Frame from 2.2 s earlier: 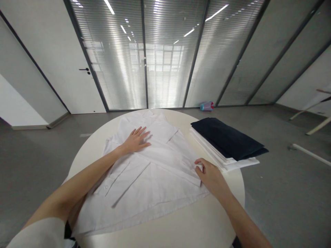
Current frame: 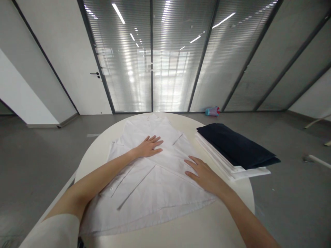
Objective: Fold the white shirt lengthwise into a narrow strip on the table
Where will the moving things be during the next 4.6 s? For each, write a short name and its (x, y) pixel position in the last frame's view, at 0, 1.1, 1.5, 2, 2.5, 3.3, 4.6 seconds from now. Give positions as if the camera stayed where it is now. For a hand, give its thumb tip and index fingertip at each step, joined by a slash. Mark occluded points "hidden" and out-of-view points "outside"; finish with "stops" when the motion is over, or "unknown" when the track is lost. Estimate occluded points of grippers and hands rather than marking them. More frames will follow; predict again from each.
white shirt: (151, 174) (150, 174) (151, 175) (151, 172) (155, 179) (159, 170) (155, 170)
left hand: (161, 150)/(163, 142) (131, 149)/(132, 139) (92, 239)/(112, 209) (168, 194)/(179, 179) (186, 211)/(192, 184) (133, 108)/(141, 115) (145, 124)/(145, 123)
right hand: (186, 171)/(184, 161) (185, 180)/(182, 161) (214, 184)/(218, 186) (202, 176)/(204, 178) (226, 203)/(222, 204) (166, 99)/(163, 105) (165, 125)/(162, 123)

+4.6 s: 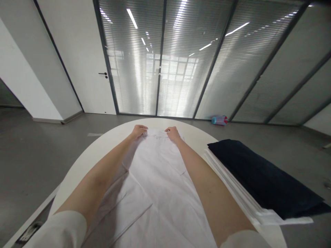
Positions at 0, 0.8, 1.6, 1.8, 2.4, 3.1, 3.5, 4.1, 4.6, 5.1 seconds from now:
white shirt: (154, 189) (155, 192) (157, 193) (157, 192) (144, 198) (139, 202) (137, 203) (136, 203) (142, 199) (141, 200)
right hand: (169, 133)/(166, 131) (156, 135)/(163, 130) (180, 138)/(182, 138) (181, 138)/(181, 138) (179, 131)/(177, 130) (158, 133)/(158, 131) (157, 132)/(158, 133) (154, 134)/(160, 131) (159, 137)/(165, 132) (161, 133)/(163, 131)

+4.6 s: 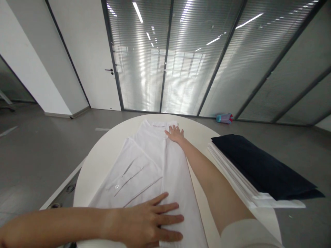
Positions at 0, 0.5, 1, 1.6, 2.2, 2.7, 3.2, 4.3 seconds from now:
left hand: (161, 243)/(181, 235) outside/(174, 232) (179, 206)/(187, 182) (197, 236)/(208, 208) outside (193, 244)/outside (193, 242)/(205, 246) (178, 247)/(184, 239)

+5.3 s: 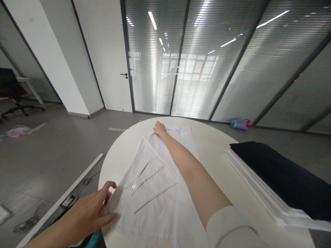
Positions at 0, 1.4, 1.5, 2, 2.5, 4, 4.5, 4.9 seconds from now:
white shirt: (158, 187) (182, 192) (181, 192) (182, 191) (182, 191) (180, 194) (180, 197) (181, 199)
left hand: (113, 211)/(115, 195) outside outside outside outside (174, 133)/(176, 127) (179, 135)/(177, 129) (180, 135)/(176, 129)
right hand: (156, 129)/(156, 125) (174, 129)/(175, 129) (174, 129)/(175, 130) (177, 129)/(177, 130) (177, 131)/(179, 130) (175, 123)/(172, 123) (166, 167)/(170, 154) (152, 213)/(152, 186)

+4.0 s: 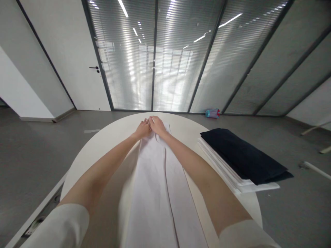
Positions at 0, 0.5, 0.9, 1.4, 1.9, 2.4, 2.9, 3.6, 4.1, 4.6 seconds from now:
white shirt: (160, 187) (160, 191) (160, 193) (160, 194) (160, 191) stops
left hand: (151, 128)/(153, 123) (157, 130)/(154, 124) (158, 130)/(154, 124) (158, 130)/(154, 124) (150, 127)/(148, 124) (155, 129)/(152, 123) (158, 131)/(153, 130) (160, 131)/(159, 133) (158, 133)/(159, 128) (159, 132)/(158, 126)
right hand: (150, 119)/(148, 119) (142, 166)/(147, 150) (124, 219)/(125, 190) outside/(112, 243) outside/(122, 202) outside/(125, 215) (163, 181)/(169, 185) (167, 184)/(170, 188) (160, 180)/(160, 164) (159, 190)/(159, 169)

